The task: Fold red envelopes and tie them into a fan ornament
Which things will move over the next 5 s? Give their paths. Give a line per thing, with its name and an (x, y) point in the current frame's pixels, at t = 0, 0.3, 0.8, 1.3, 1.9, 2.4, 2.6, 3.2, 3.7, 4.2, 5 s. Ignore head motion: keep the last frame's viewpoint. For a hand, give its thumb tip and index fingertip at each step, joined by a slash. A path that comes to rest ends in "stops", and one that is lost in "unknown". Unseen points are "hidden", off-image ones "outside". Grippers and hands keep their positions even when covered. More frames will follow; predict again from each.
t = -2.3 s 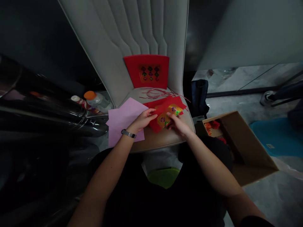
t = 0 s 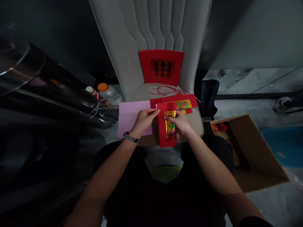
red envelope sheet with pink back: (167, 124) (168, 124) (168, 129) (171, 129) (172, 129) (172, 129) (171, 129) (172, 131) (168, 129) (168, 125) (166, 123)
right hand: (164, 117)/(164, 113) (164, 119)/(164, 114) (169, 111)/(168, 110) (169, 111)/(169, 110) (168, 111)/(170, 110) (168, 111)/(169, 109) (170, 109)/(169, 109) (174, 104)/(172, 105) (171, 109)/(171, 110) stops

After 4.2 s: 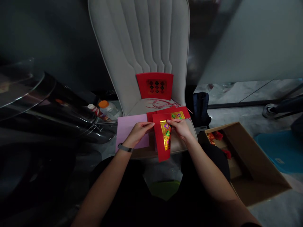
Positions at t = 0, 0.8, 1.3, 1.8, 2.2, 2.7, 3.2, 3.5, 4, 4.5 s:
red envelope sheet with pink back: (162, 136) (161, 134) (162, 132) (160, 129) (163, 129) (164, 127) (164, 129) (164, 131) (164, 128) (165, 128)
left hand: (156, 124)/(157, 123) (155, 123)/(155, 122) (156, 124)/(158, 124) (155, 123)/(156, 123) (155, 124)/(157, 124) (156, 125)/(159, 125) (160, 129)/(160, 130) (160, 129)/(159, 130) (158, 127)/(158, 128) (158, 127)/(158, 127)
right hand: (167, 121)/(168, 122) (166, 121)/(167, 122) (166, 122)/(168, 123) (166, 124)/(166, 124) (168, 126)/(168, 126) (168, 125)/(169, 125) (168, 126)/(169, 126) (168, 128)/(169, 127) (167, 130)/(168, 130) (168, 134)/(169, 134)

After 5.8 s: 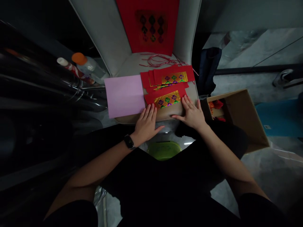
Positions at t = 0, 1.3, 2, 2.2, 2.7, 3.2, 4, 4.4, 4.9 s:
red envelope sheet with pink back: (166, 100) (169, 75) (165, 73) stops
red envelope sheet with pink back: (125, 96) (125, 96) (125, 97) (124, 96) (141, 71) (153, 87) (162, 106) (160, 105) (160, 106)
left hand: (164, 126)/(157, 108) (157, 85)/(166, 76) (118, 98)/(108, 92) (112, 94)/(109, 94) (123, 74)/(125, 73) (143, 80)/(150, 82) (154, 91)/(155, 92) (150, 88)/(150, 89) (148, 91)/(150, 93)
right hand: (174, 115)/(182, 97) (194, 73)/(199, 64) (167, 90)/(165, 89) (163, 92)/(161, 92) (170, 73)/(161, 76) (164, 81)/(157, 80) (161, 94)/(160, 91) (160, 94)/(159, 92) (159, 96)/(158, 91)

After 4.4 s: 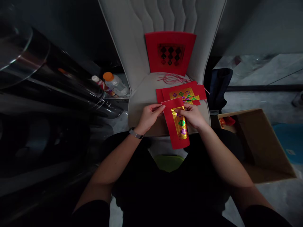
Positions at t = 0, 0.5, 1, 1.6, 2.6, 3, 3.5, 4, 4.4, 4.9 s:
red envelope sheet with pink back: (176, 123) (176, 124) (175, 126) (178, 127) (178, 128) (179, 124) (177, 120) (180, 115) (178, 113) (177, 109)
left hand: (166, 106)/(166, 105) (164, 108)/(165, 108) (165, 108)/(165, 108) (167, 110)/(167, 110) (170, 108)/(168, 109) (172, 110)/(171, 111) (170, 107)/(169, 109) (171, 110)/(170, 110) (170, 108)/(168, 109) (167, 105)/(166, 106)
right hand: (175, 111)/(174, 108) (174, 113)/(173, 108) (176, 105)/(176, 104) (178, 100)/(178, 102) (181, 111)/(182, 111) (183, 108)/(184, 110) (181, 110)/(182, 110) (183, 108)/(185, 110) (182, 110)/(183, 111) (179, 113)/(181, 113)

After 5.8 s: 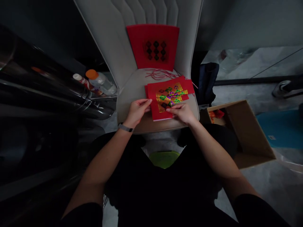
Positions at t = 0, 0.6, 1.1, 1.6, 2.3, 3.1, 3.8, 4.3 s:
red envelope sheet with pink back: (160, 101) (157, 100) (167, 91) hidden hidden hidden hidden hidden
stack of folded red envelopes: (178, 93) (178, 93) (178, 93) (173, 91) (173, 99) (168, 103) (171, 102) (172, 101)
left hand: (153, 99)/(152, 100) (149, 96)/(147, 98) (167, 89)/(169, 81) (169, 106)/(164, 87) (170, 109)/(166, 93) (167, 113)/(165, 97) (167, 112)/(166, 97) (164, 109)/(163, 94)
right hand: (166, 111)/(169, 111) (164, 113)/(164, 114) (192, 82)/(193, 82) (182, 90)/(186, 84) (180, 97)/(186, 93) (195, 84)/(197, 78) (203, 93)/(202, 90) (213, 95)/(212, 93)

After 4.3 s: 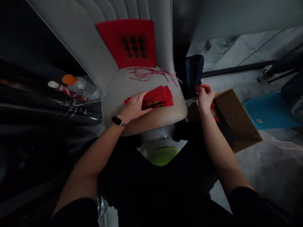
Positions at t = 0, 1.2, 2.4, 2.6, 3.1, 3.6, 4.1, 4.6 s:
stack of folded red envelopes: (151, 100) (143, 102) (139, 111) (137, 104) (135, 104) (137, 100) (139, 101) (143, 104)
left hand: (151, 109)/(148, 93) (147, 112)/(142, 97) (142, 112)/(142, 100) (140, 107)/(141, 95) (129, 108)/(122, 95) (137, 104)/(131, 96) (139, 104)/(134, 99) (139, 110)/(137, 106)
right hand: (196, 89)/(196, 87) (163, 95)/(166, 93) (160, 103)/(163, 99) (158, 102)/(159, 98) (160, 103)/(162, 99) (157, 99)/(161, 92) (158, 100)/(163, 94) (159, 104)/(164, 98)

